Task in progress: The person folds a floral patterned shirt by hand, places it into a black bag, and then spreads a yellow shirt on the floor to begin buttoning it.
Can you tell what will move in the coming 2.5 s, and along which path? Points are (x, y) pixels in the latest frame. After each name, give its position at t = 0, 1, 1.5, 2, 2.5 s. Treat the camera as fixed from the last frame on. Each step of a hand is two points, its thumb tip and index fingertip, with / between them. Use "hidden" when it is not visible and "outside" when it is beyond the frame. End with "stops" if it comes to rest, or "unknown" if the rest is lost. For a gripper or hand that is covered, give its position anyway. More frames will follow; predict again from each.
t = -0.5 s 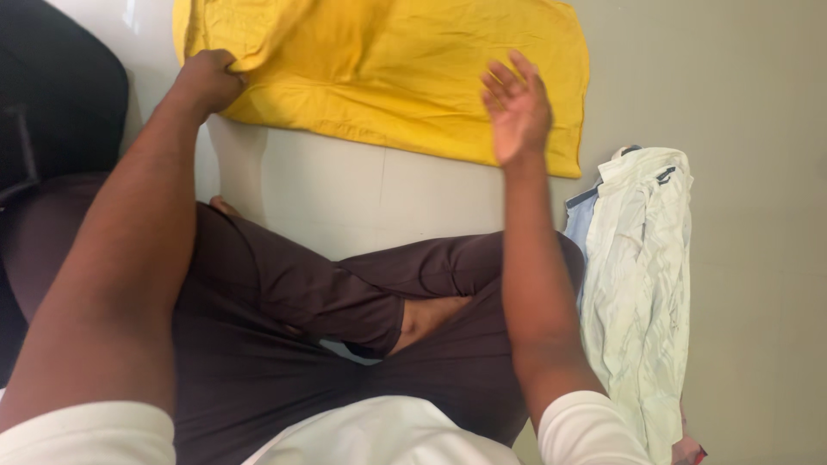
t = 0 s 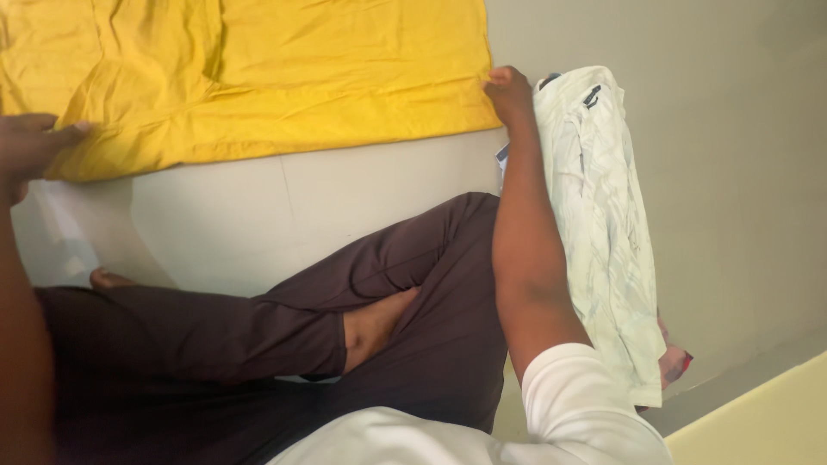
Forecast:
yellow shirt: (252, 71) (251, 74) (260, 43) (251, 63) (251, 63)
left hand: (89, 128)/(77, 133) (65, 121)/(40, 114) (203, 125)/(167, 69) (200, 127)/(164, 74) (201, 155)/(149, 95)
right hand: (482, 83)/(491, 76) (491, 76)/(498, 72) (357, 124)/(352, 79) (443, 96)/(454, 58) (430, 112)/(450, 77)

